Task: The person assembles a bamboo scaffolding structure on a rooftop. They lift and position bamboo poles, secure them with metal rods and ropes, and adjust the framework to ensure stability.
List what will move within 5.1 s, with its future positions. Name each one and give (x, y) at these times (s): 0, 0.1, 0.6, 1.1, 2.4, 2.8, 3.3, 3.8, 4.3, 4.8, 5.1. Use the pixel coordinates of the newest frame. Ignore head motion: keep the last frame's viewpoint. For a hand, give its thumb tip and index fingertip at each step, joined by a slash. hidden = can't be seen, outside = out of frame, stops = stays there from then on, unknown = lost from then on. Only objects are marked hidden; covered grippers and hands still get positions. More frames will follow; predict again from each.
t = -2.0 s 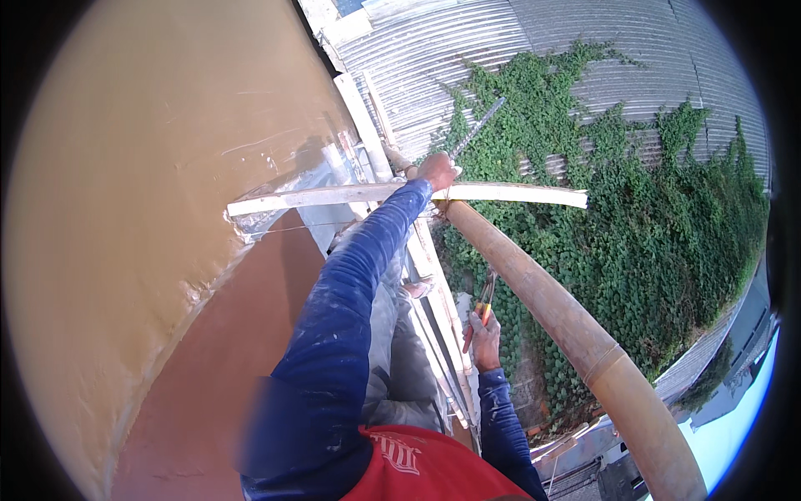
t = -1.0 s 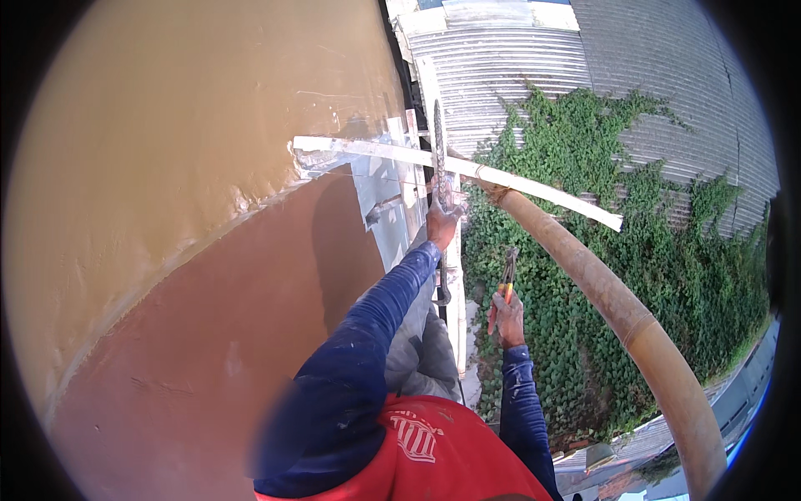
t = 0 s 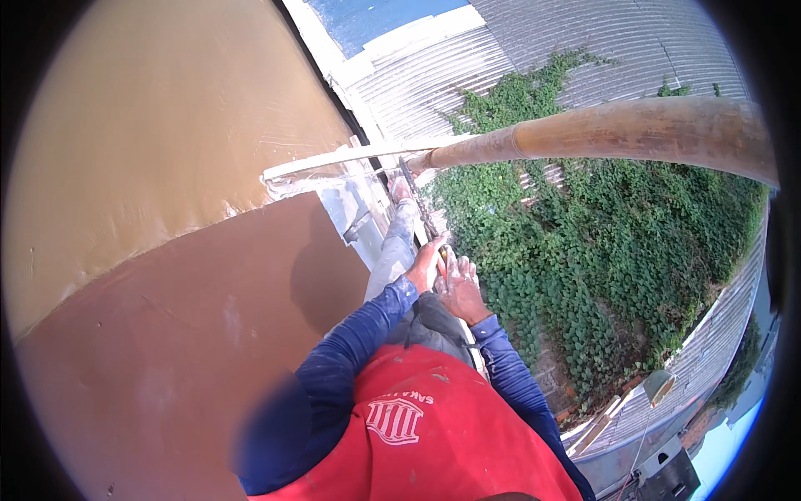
hooked steel rebar crowbar: (432, 232) (432, 235) (451, 257) (451, 223) (442, 125) (436, 102) (430, 105) (441, 122) (432, 100) (434, 107) (438, 114)
orange-handled pincer pliers: (444, 261) (444, 269) (441, 255) (430, 226) (363, 171) (362, 172) (360, 172) (365, 172) stops
left hand: (442, 236)/(447, 241) (441, 236)/(446, 243) (434, 223)/(444, 235) (424, 205)/(429, 214) (348, 150)/(360, 160) (349, 151)/(356, 155) (348, 152)/(357, 155) (349, 152)/(360, 156) (347, 152)/(359, 154) (348, 152)/(360, 155) (346, 157)/(356, 161)
right hand: (437, 283)/(448, 254) (441, 288)/(451, 260) (502, 317)/(495, 306) (433, 270)/(461, 235) (481, 114)/(476, 131) (451, 73)/(461, 90) (453, 66)/(457, 93) (468, 88)/(481, 124) (451, 71)/(453, 88) (464, 78)/(467, 109) (468, 82)/(471, 112)

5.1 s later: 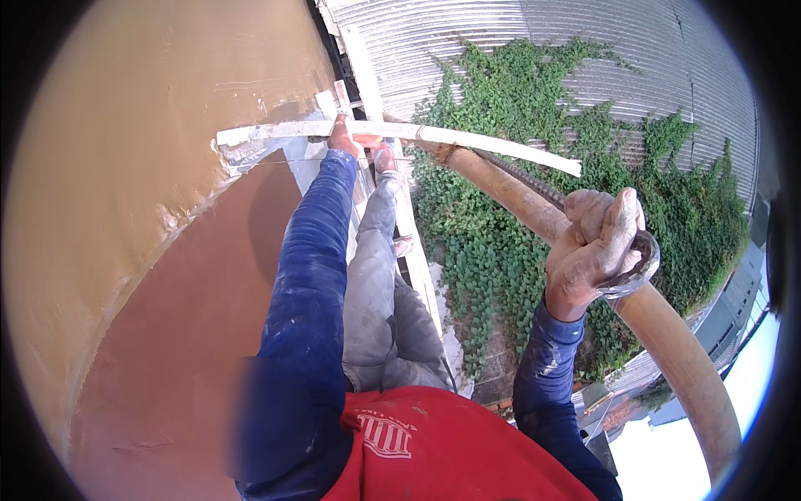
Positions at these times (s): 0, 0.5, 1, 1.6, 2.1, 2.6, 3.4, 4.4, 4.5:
hooked steel rebar crowbar: (551, 198) (586, 196) (528, 171) (503, 185) (509, 226) (540, 275) hidden (595, 209) (594, 212)
right hand: (622, 191)/(600, 230) (693, 177)/(668, 238) (596, 131)/(588, 177) (574, 197)/(561, 231) (573, 246)/(558, 273) (660, 331)/(619, 361) (674, 295)/(658, 310) (672, 218)/(654, 246) (671, 222)/(654, 249)

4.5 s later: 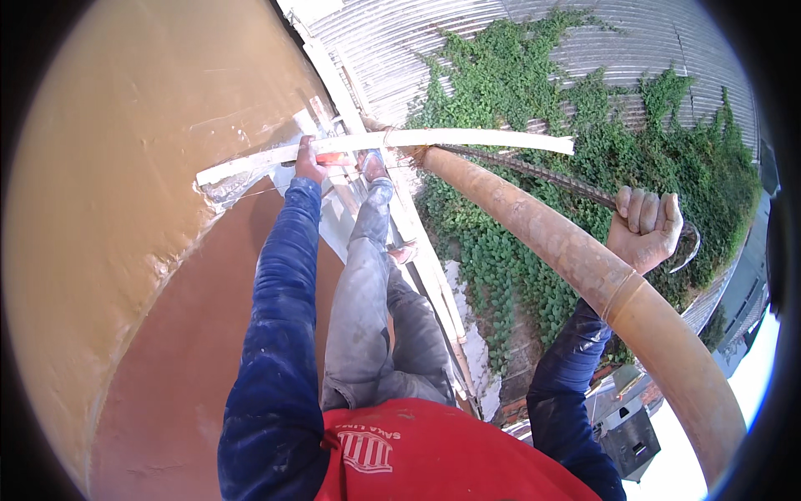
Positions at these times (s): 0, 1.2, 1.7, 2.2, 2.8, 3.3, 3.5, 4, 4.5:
hooked steel rebar crowbar: (582, 189) (590, 178) (667, 237) (715, 292) (517, 348) (334, 377) (346, 420) (160, 361) (119, 264)
orange-handled pincer pliers: (324, 158) (542, 170) hidden (726, 361) (457, 323) (360, 295) (361, 290) (239, 301) (280, 319)
left hand: (308, 134)/(316, 134) (589, 262)/(551, 215) (705, 408)/(749, 338) (700, 381)/(713, 334) (487, 344)/(470, 315) (388, 307)/(363, 289) (378, 291)/(329, 276) (253, 294)/(219, 291) (283, 314)/(276, 312)
right hand: (676, 187)/(660, 223) (649, 172)/(632, 195) (637, 130)/(621, 141) (712, 243)/(697, 255) (468, 346)/(474, 351) (393, 412)/(365, 353) (337, 428)/(333, 407) (162, 367)/(165, 354) (118, 278)/(124, 262)

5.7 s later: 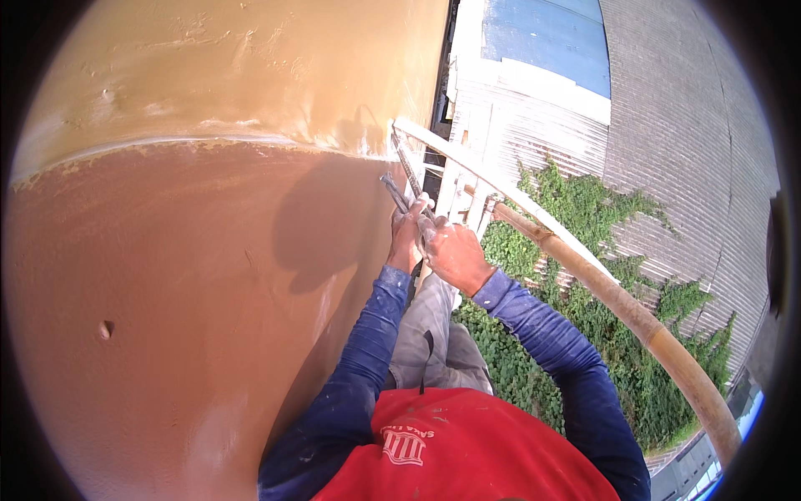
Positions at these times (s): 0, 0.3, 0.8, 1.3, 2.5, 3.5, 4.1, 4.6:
hooked steel rebar crowbar: (414, 185) (409, 190) (439, 155) (407, 187) (434, 178) (449, 171) (413, 192) (407, 193)
orange-handled pincer pliers: (400, 203) (388, 201) (459, 177) (391, 207) (444, 208) (470, 201) (405, 219) (392, 210)
left hand: (422, 198)/(425, 200) (409, 197)/(418, 197) (466, 167)/(465, 169) (412, 204)/(412, 206) (456, 197)/(454, 196) (474, 185)/(466, 185) (422, 220)/(421, 217) (408, 208)/(408, 210)
right hand: (426, 245)/(426, 227) (417, 242)/(415, 229) (481, 193)/(481, 181) (413, 247)/(412, 236) (459, 235)/(458, 222) (485, 220)/(485, 212) (416, 264)/(417, 251) (399, 251)/(403, 236)

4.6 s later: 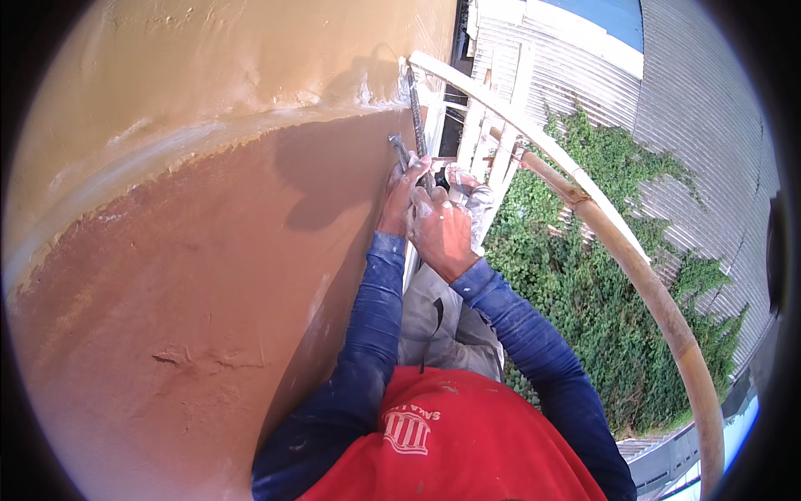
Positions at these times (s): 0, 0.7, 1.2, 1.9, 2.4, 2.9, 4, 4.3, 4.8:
hooked steel rebar crowbar: (422, 144) (418, 134) (477, 117) (506, 231) (490, 209) (451, 182) (434, 175) (442, 174) (479, 147)
orange-handled pincer pliers: (404, 163) (389, 169) (505, 157) (497, 227) (471, 215) (437, 164) (429, 166) (436, 163) (478, 142)
left hand: (423, 161)/(423, 163) (407, 162)/(418, 166) (511, 138)/(496, 140) (504, 232)/(489, 210) (477, 185)/(480, 194) (449, 163)/(435, 160) (436, 171)/(425, 160) (443, 165)/(431, 154) (484, 147)/(463, 138)
right hand: (412, 214)/(418, 196) (409, 203)/(417, 170) (519, 176)/(526, 161) (541, 318)/(544, 281) (515, 274)/(515, 247) (469, 226)/(466, 215) (446, 229)/(443, 224) (457, 223)/(452, 220) (514, 200)/(507, 197)

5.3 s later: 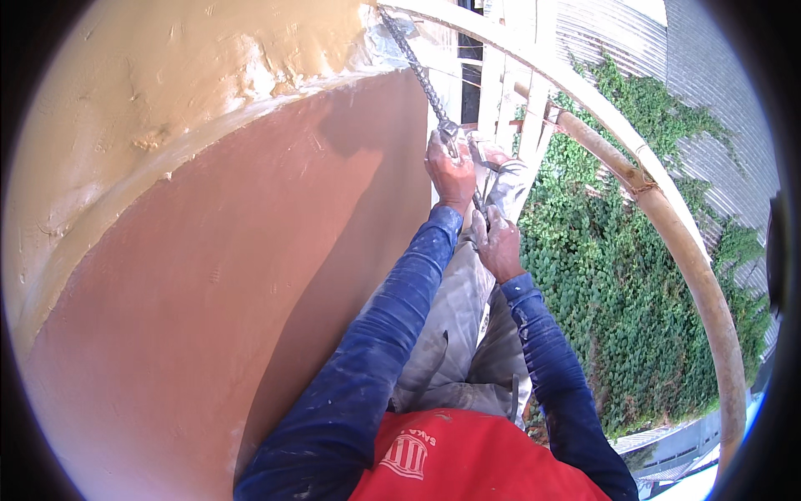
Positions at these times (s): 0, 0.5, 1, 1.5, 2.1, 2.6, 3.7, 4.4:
hooked steel rebar crowbar: (453, 144) (442, 130) (502, 100) (470, 121) (438, 122) (478, 99) (501, 197) (518, 212)
orange-handled pincer pliers: (451, 140) (446, 112) (502, 25) (498, 28) outside outside hidden outside
left hand: (460, 145)/(442, 130) (463, 117)/(444, 109) (531, 52)/(507, 32) (530, 57)/(516, 36) (427, 11)/outside (402, 20)/(400, 12) (390, 21)/(388, 18) outside
right hand: (474, 221)/(487, 210) (462, 212)/(475, 212) (555, 173)/(562, 163) (500, 195)/(509, 189) (471, 210)/(481, 200) (536, 175)/(541, 165) (521, 286)/(529, 278) (515, 299)/(518, 291)

